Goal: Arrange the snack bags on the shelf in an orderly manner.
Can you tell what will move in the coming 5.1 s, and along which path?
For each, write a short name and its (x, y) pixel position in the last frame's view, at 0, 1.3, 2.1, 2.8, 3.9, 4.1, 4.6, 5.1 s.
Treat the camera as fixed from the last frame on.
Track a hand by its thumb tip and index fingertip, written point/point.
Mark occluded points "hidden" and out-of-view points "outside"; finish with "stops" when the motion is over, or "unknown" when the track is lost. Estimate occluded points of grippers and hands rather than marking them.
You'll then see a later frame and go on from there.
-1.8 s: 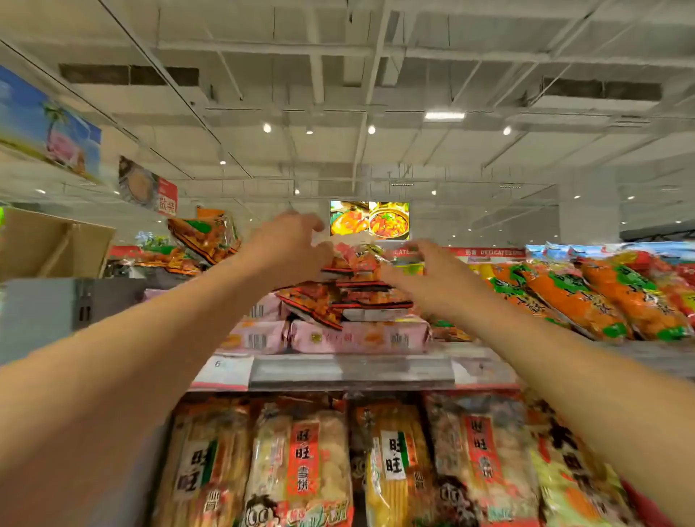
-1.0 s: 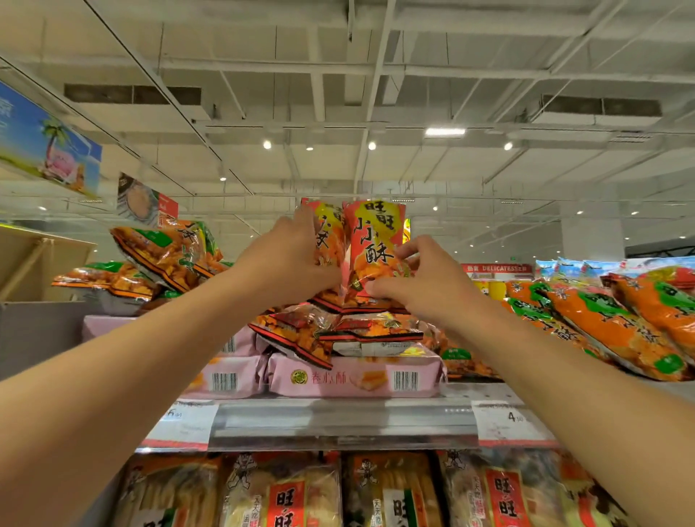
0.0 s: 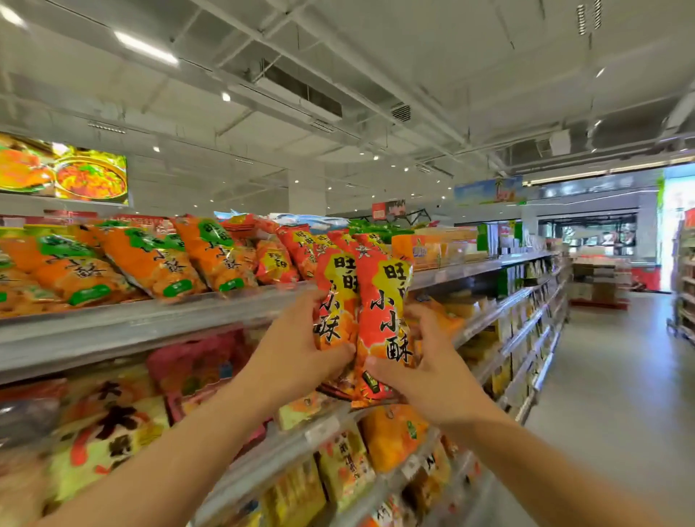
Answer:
red and yellow snack bag: (337, 315) (355, 241) stops
red and yellow snack bag: (383, 323) (376, 239) (377, 246) stops
red and yellow snack bag: hidden hidden hidden hidden hidden outside outside (258, 221)
red and yellow snack bag: hidden hidden hidden hidden outside outside outside (290, 243)
left hand: (355, 346)/(331, 286) (373, 249)/(353, 232) (369, 256)/(350, 247) outside unknown
right hand: (366, 357)/(394, 308) (375, 249)/(377, 235) (383, 262)/(374, 244) (58, 369)/(33, 291) outside outside outside (269, 277)/(292, 225)

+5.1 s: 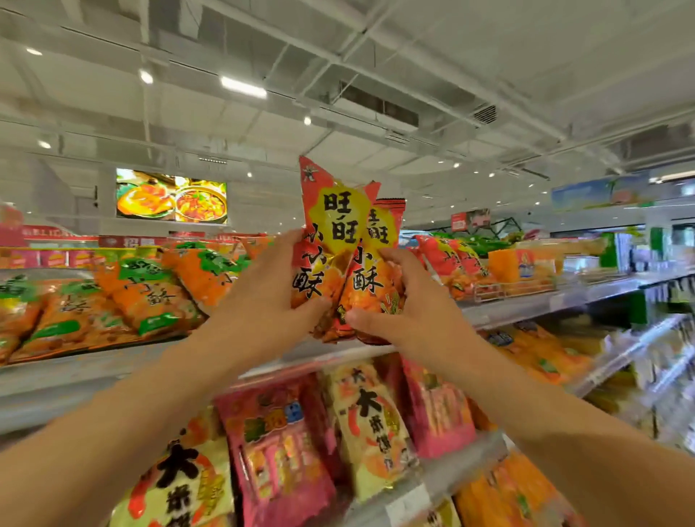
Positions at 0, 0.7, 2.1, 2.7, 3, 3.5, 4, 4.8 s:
red and yellow snack bag: (329, 241) (381, 267) (394, 273) stops
red and yellow snack bag: (371, 272) (422, 268) stops
orange and green snack bag: outside outside outside outside outside outside outside (288, 252)
left hand: (336, 291)/(313, 222) (397, 282)/(361, 252) (142, 419)/(115, 365) unknown
right hand: (343, 315)/(373, 244) (417, 292)/(417, 258) (242, 371)/(216, 321) outside outside unknown

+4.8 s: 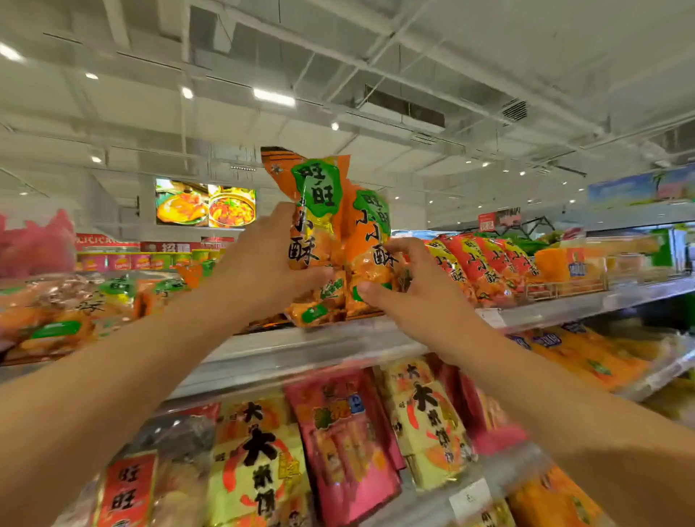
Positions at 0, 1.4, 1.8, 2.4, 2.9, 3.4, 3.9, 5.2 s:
orange and green snack bag: (313, 234) (303, 274) stops
orange and green snack bag: (369, 250) (361, 269) stops
orange and green snack bag: hidden hidden hidden hidden hidden outside outside (113, 220)
orange and green snack bag: outside outside outside outside outside outside outside (304, 235)
left hand: (336, 270)/(305, 219) (296, 325)/(273, 279) (46, 433)/(31, 368) outside outside outside unknown
right hand: (356, 284)/(378, 245) (344, 330)/(348, 278) (103, 404)/(97, 332) outside outside outside outside (287, 283)/(319, 232)

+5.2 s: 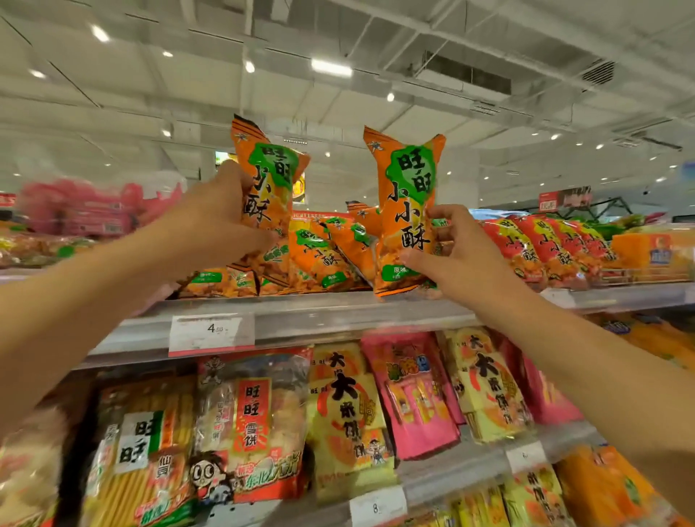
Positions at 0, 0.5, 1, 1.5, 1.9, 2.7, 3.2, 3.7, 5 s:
orange and green snack bag: (266, 196) (279, 242) (292, 261) (286, 258) stops
orange and green snack bag: (405, 212) (329, 242) (339, 252) stops
pink bag of snack sticks: (413, 391) (413, 391) (413, 391) (413, 391) (413, 391) (413, 391) (413, 391) (412, 384) (340, 404)
pale yellow rice cracker pack: (485, 382) (485, 382) (485, 382) (485, 382) (485, 382) (485, 382) (485, 382) (488, 380) (438, 383)
left hand: (282, 236)/(253, 189) (299, 258)/(269, 226) (316, 269)/(284, 234) (321, 294)/(311, 259) (327, 327)/(315, 290) (476, 507)/(445, 463) (479, 498)/(457, 459) (439, 429)/(390, 416) (364, 462)/(313, 429)
right hand: (397, 252)/(422, 210) (330, 263)/(339, 228) (351, 269)/(357, 251) (355, 294)/(358, 266) (406, 401)/(398, 359) (528, 470)/(517, 426) (532, 462)/(510, 430) (506, 412)/(503, 391) (453, 415)/(457, 395)

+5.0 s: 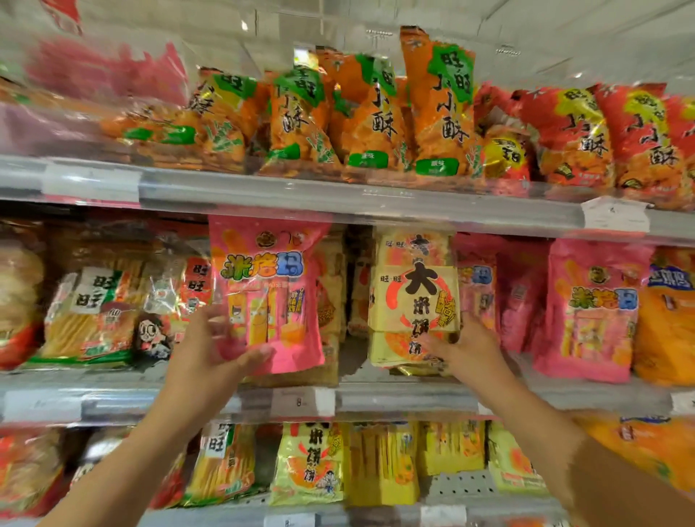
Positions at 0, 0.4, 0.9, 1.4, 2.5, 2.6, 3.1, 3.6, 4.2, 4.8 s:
pink bag of snack sticks: (267, 293) (271, 300) (276, 301) (298, 303) (479, 313) (477, 305) (440, 304) (440, 305) (450, 293) (450, 293)
pale yellow rice cracker pack: (414, 301) (386, 308) stops
left hand: (274, 354)/(234, 312) (247, 352)/(221, 311) (250, 351)/(223, 308) (272, 356)/(242, 321) (454, 400)/(428, 345) (455, 409)/(433, 356) (425, 395)/(391, 337) (433, 397)/(387, 341) (367, 442)/(355, 380) (126, 501)/(104, 432)
right hand: (417, 337)/(429, 317) (387, 341)/(404, 328) (393, 335)/(414, 325) (368, 321)/(387, 298) (510, 361)/(526, 356) (515, 348)/(527, 336) (489, 344)/(508, 348) (496, 341)/(497, 336) (434, 396)/(422, 353) (259, 418)/(258, 357)

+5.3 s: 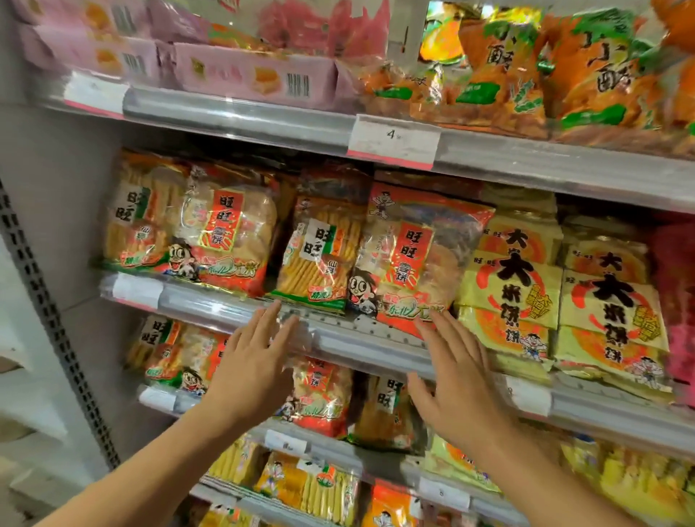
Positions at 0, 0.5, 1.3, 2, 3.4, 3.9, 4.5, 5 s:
red-trimmed bag of round snow crackers: (224, 230) (224, 230) (224, 230) (231, 227) (101, 221) (226, 240) (322, 244) (306, 253)
green-trimmed bag of long rice crackers: (319, 252) (319, 252) (319, 252) (322, 259) (218, 226) (191, 215) stops
left hand: (292, 369)/(293, 312) (239, 330)/(249, 287) (205, 262)/(206, 239) (219, 257)/(186, 214) (74, 255)/(41, 214) (198, 265)/(177, 217) (215, 313)/(223, 291) (223, 321)/(225, 295)
right hand: (406, 369)/(413, 314) (278, 274)/(285, 250) (313, 285)/(343, 279) (317, 279)/(351, 283) (213, 256)/(231, 255) (201, 259)/(250, 249) (330, 254)/(348, 243) (311, 270)/(338, 239)

